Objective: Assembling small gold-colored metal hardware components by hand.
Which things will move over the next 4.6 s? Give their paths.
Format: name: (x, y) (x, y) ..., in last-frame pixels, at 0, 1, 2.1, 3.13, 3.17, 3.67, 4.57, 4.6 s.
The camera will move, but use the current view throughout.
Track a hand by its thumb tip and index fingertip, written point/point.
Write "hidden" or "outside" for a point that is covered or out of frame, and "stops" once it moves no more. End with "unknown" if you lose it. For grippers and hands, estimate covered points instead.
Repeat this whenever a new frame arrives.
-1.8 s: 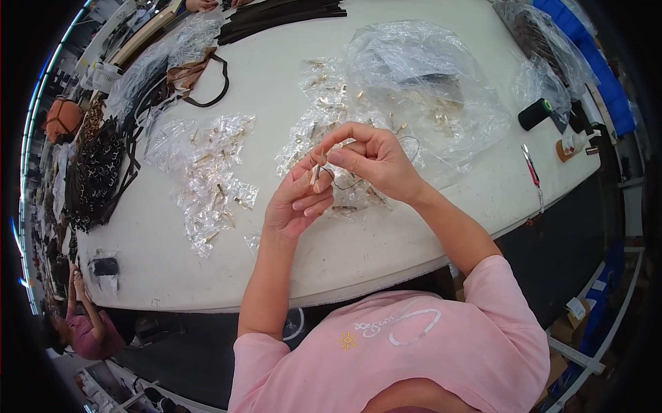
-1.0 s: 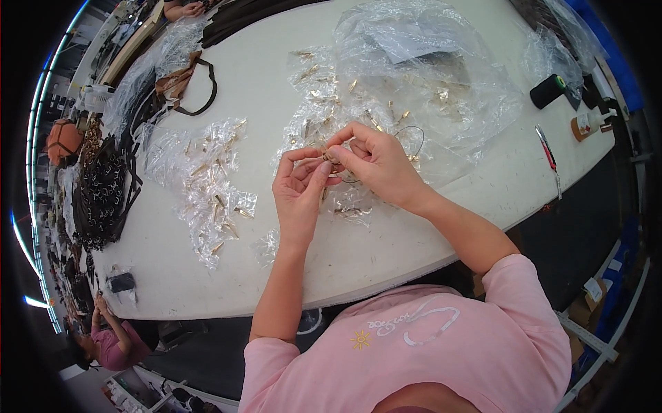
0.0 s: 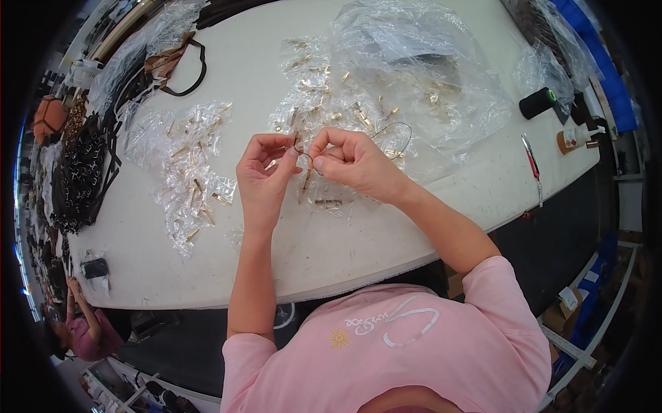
gold metal zipper pull: (295, 144) (294, 142) (298, 143) (307, 150) (308, 151) (302, 144) (305, 154) (305, 154)
length of black thread: (399, 127) (340, 139) (393, 126) (396, 127) (397, 127) (397, 124) (395, 129) (395, 129)
left hand: (296, 149)/(289, 138) (296, 145)/(294, 144) (297, 149)/(296, 142) (303, 154)/(301, 149) (305, 154)/(303, 149) (300, 150)/(297, 146) (305, 157)/(300, 151) (305, 158)/(300, 152)
right hand: (317, 166)/(317, 165) (360, 107)/(359, 106) (316, 157)/(325, 143) (318, 157)/(328, 150) (318, 157)/(329, 149) (321, 148)/(313, 131) (318, 166)/(318, 166) (318, 167)/(318, 167)

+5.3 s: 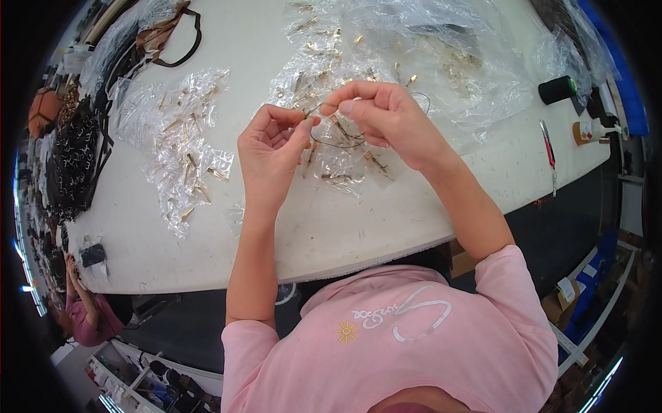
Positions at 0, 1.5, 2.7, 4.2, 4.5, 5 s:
gold metal zipper pull: (307, 117) (305, 116) (281, 124) (320, 118) (325, 126) (326, 126)
length of black thread: (346, 145) (413, 96) (339, 99) (393, 73) (397, 76) (397, 78)
left hand: (312, 121)/(304, 119) (300, 113)/(302, 113) (280, 107)/(282, 105) (316, 121)/(316, 121) (326, 127)/(325, 128) (325, 125)/(324, 127)
right hand: (339, 116)/(326, 119) (321, 133)/(330, 127) (340, 101)/(339, 82) (337, 113)/(335, 103) (332, 123)/(338, 117) (336, 110)/(337, 109)

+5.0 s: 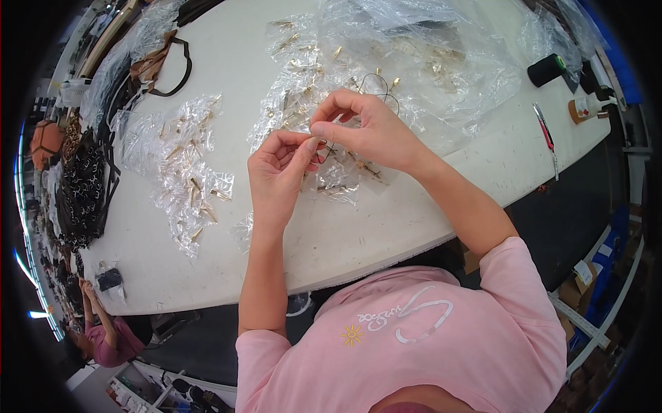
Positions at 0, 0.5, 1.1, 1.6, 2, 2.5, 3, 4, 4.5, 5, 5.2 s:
gold metal zipper pull: (314, 140) (319, 145) (340, 160) (357, 189) (354, 200) (341, 183) (348, 196) (351, 191) (348, 190) (337, 190) (341, 187)
length of black thread: (376, 85) (373, 87) (338, 135) (412, 111) (461, 124) (467, 149) (498, 163) (465, 160) (478, 154) (439, 163) (440, 165)
red-handled thread snips: (544, 128) (544, 128) (544, 128) (544, 128) (544, 128) (544, 128) (544, 128) (544, 128) (544, 128) (545, 120) (555, 118)
left hand: (313, 140)/(313, 141) (319, 143)/(319, 144) (338, 155)/(337, 156) (355, 182)/(350, 183) (358, 194)/(351, 193) (340, 177)/(335, 180) (346, 195)/(341, 192) (347, 194)/(344, 192) (343, 199)/(342, 197) (331, 191)/(336, 178) (334, 190)/(341, 175)
right hand: (321, 124)/(323, 123) (318, 129)/(319, 126) (332, 106)/(333, 107) (503, 15)/(500, 26) unknown

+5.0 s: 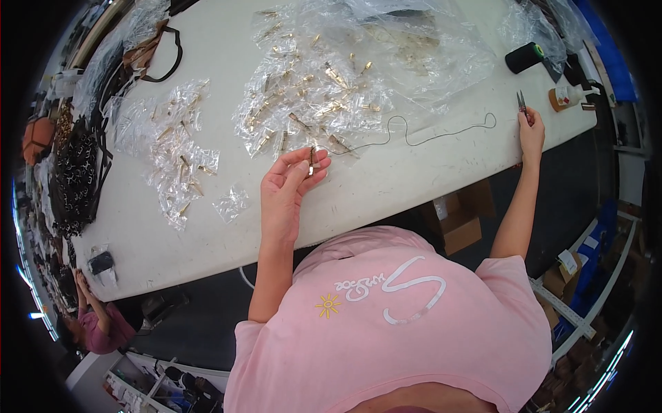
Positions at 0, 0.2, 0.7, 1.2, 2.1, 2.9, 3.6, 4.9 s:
gold metal zipper pull: (311, 162) (313, 159) (325, 157) (336, 162) (342, 163) (322, 161) (302, 170) (299, 172)
length of black thread: (408, 139) (408, 141) (413, 139) (413, 142) (417, 145) stops
red-handled thread snips: (523, 107) (531, 105) (357, 169) (350, 158) (354, 156) (519, 103) (513, 123) (513, 123)
small clear plastic bag: (231, 204) (231, 204) (231, 204) (231, 204) (231, 204) (231, 204) (231, 204) (280, 186)
left hand: (306, 163)/(311, 152) (307, 161)/(315, 149) (321, 164)/(322, 146) (334, 170)/(332, 153) (341, 168)/(337, 152) (317, 165)/(316, 154) (298, 174)/(291, 175) (261, 201)/(257, 192)
right hand: (520, 112)/(524, 109) (530, 109)/(526, 104) (360, 180)/(359, 176) (354, 170)/(361, 170) (361, 167)/(365, 168) (515, 105)/(516, 97) (319, 176)/(320, 171) (318, 170)/(314, 157)

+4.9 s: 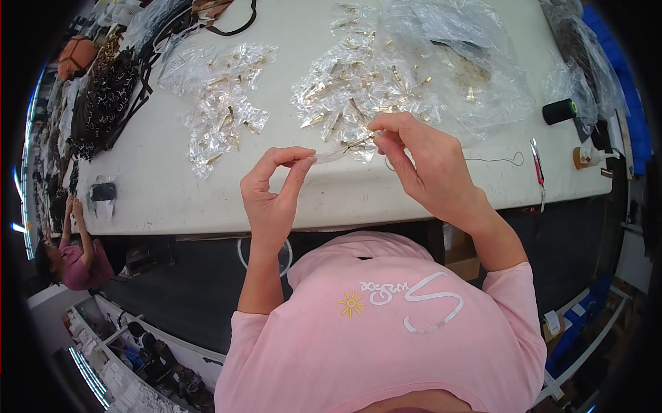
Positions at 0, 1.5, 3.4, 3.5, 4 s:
gold metal zipper pull: (362, 140) (334, 154) (317, 148) (318, 146) (316, 140)
small clear plastic bag: (329, 156) (334, 157) (318, 151) (318, 150) (320, 143)
left hand: (308, 163)/(307, 154) (324, 140)/(329, 135) unknown
right hand: (379, 145)/(381, 130) (349, 156)/(348, 141) (326, 145)/(330, 138) (328, 143)/(330, 137) (325, 139)/(328, 132)

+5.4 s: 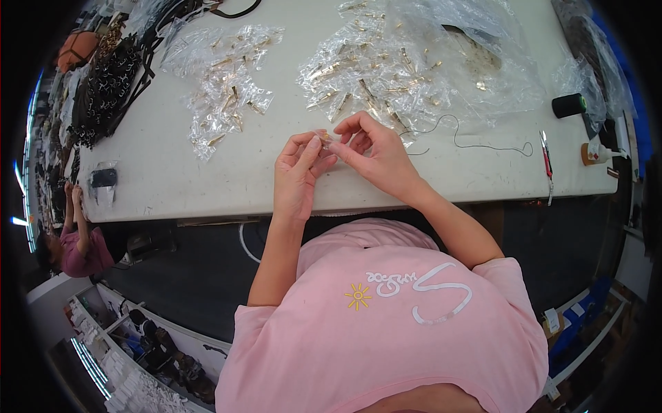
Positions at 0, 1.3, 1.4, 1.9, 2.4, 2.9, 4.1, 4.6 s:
gold metal zipper pull: (325, 142) (337, 163) (336, 164) (341, 150) (353, 134) (359, 129) (362, 137) (351, 131)
small clear plastic bag: (326, 144) (333, 156) (333, 157) (343, 145) (353, 135) (358, 130) (362, 138) (351, 132)
left hand: (313, 139)/(319, 134) (328, 148)/(330, 141) (327, 150)/(332, 141) (327, 131)/(328, 122) (348, 143)/(352, 121) (350, 139)/(358, 117) (358, 137)/(361, 120) (346, 130)/(347, 121)
right hand: (340, 143)/(345, 141) (353, 147)/(346, 139) (354, 149)/(348, 143) (369, 138)/(367, 139) (365, 132)/(359, 131) (370, 127)/(361, 129) (368, 131)/(369, 134) (356, 142)/(362, 144)

